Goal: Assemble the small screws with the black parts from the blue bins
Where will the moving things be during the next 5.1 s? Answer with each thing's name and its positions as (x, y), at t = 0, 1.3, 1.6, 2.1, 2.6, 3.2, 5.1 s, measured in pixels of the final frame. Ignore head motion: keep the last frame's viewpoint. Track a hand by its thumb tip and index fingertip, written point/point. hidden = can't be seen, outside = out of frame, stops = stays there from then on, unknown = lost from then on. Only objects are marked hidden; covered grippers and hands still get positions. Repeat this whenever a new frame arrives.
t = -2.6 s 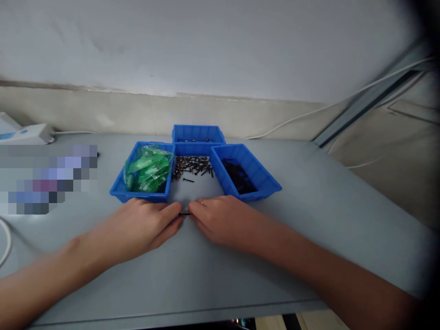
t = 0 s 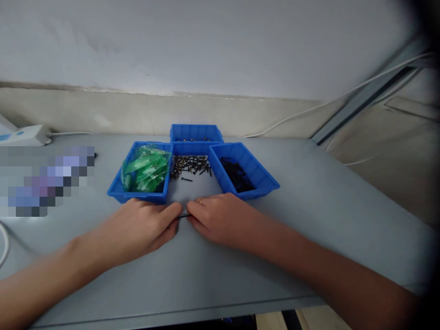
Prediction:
left hand: (175, 220)/(171, 224) (175, 222)/(170, 224) (173, 222)/(168, 225) (175, 221)/(168, 224) (178, 225)/(173, 228) (179, 226)/(184, 227) (181, 228)/(183, 235)
right hand: (195, 216)/(197, 218) (191, 218)/(195, 223) (192, 217)/(197, 221) (194, 217)/(197, 221) (192, 217)/(196, 220) (189, 221)/(196, 219) (193, 225)/(197, 222)

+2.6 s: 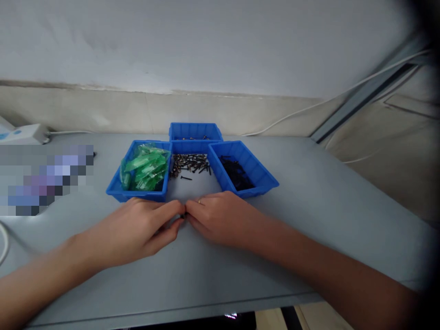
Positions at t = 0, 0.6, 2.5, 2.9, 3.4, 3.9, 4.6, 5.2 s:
left hand: (178, 223)/(172, 227) (178, 225)/(183, 225) (180, 226)/(182, 233) (177, 220)/(176, 223) (174, 217)/(166, 223) (174, 217)/(167, 224) stops
right hand: (191, 215)/(195, 218) (188, 219)/(196, 218) (192, 223)/(196, 220) (190, 215)/(193, 216) (188, 215)/(191, 208) (197, 209)/(195, 206) (192, 215)/(195, 210) (193, 216)/(195, 213)

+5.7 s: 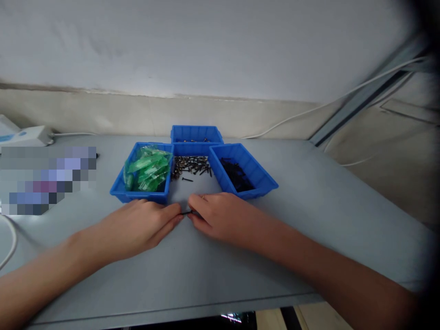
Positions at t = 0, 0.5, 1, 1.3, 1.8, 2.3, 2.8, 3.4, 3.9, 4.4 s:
left hand: (180, 220)/(170, 225) (181, 222)/(172, 227) (183, 223)/(178, 225) (182, 223)/(180, 224) (183, 227)/(186, 221) (182, 227)/(181, 225) (180, 219)/(174, 225) (179, 218)/(172, 221) (178, 218)/(169, 221) (182, 222)/(182, 216)

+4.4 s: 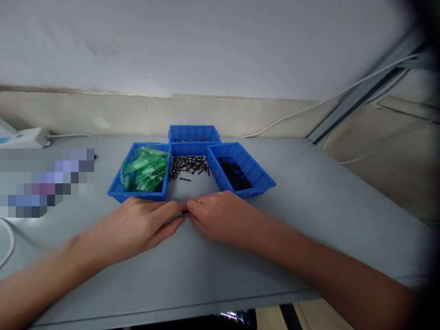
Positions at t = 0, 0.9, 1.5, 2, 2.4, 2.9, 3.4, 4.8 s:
left hand: (179, 222)/(179, 217) (175, 219)/(168, 223) (177, 222)/(173, 225) (175, 223)/(171, 225) (175, 222)/(171, 224) (177, 219)/(172, 220) (179, 222)/(179, 217) (177, 222)/(171, 226)

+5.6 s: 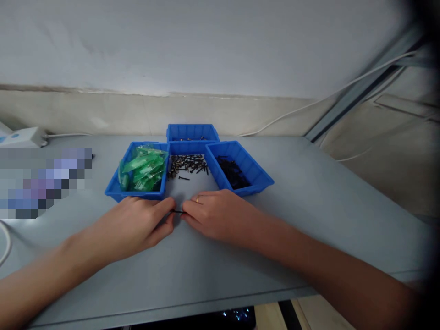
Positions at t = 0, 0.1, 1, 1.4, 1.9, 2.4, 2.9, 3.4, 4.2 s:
left hand: (172, 217)/(165, 220) (172, 217)/(165, 220) (177, 219)/(174, 218) (172, 217)/(165, 219) (176, 220)/(171, 223) (174, 219)/(167, 223) (177, 219)/(175, 217) (177, 219)/(181, 211) (173, 216)/(167, 220)
right hand: (188, 214)/(194, 217) (189, 215)/(193, 218) (193, 213)/(192, 216) (191, 210)/(195, 214) (188, 215)/(193, 220) (190, 213)/(195, 216) (191, 211)/(192, 215) (192, 211)/(192, 215) (189, 211)/(189, 205)

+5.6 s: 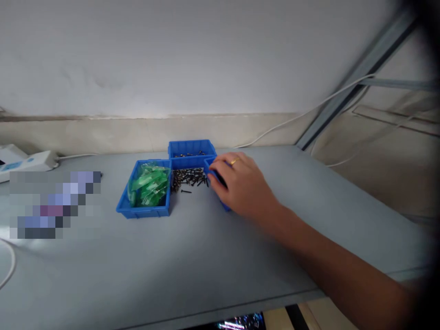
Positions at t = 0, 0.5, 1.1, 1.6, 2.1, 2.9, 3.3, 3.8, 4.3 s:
small black screw: (186, 192) (186, 192) (185, 193) (181, 195) hidden hidden hidden (185, 227) (185, 224)
right hand: (211, 179)/(211, 175) (177, 227)/(178, 214) (177, 224)/(177, 210) (185, 220)/(179, 203) (180, 217)/(175, 202) (200, 222)/(193, 224) (193, 227)/(191, 230) stops

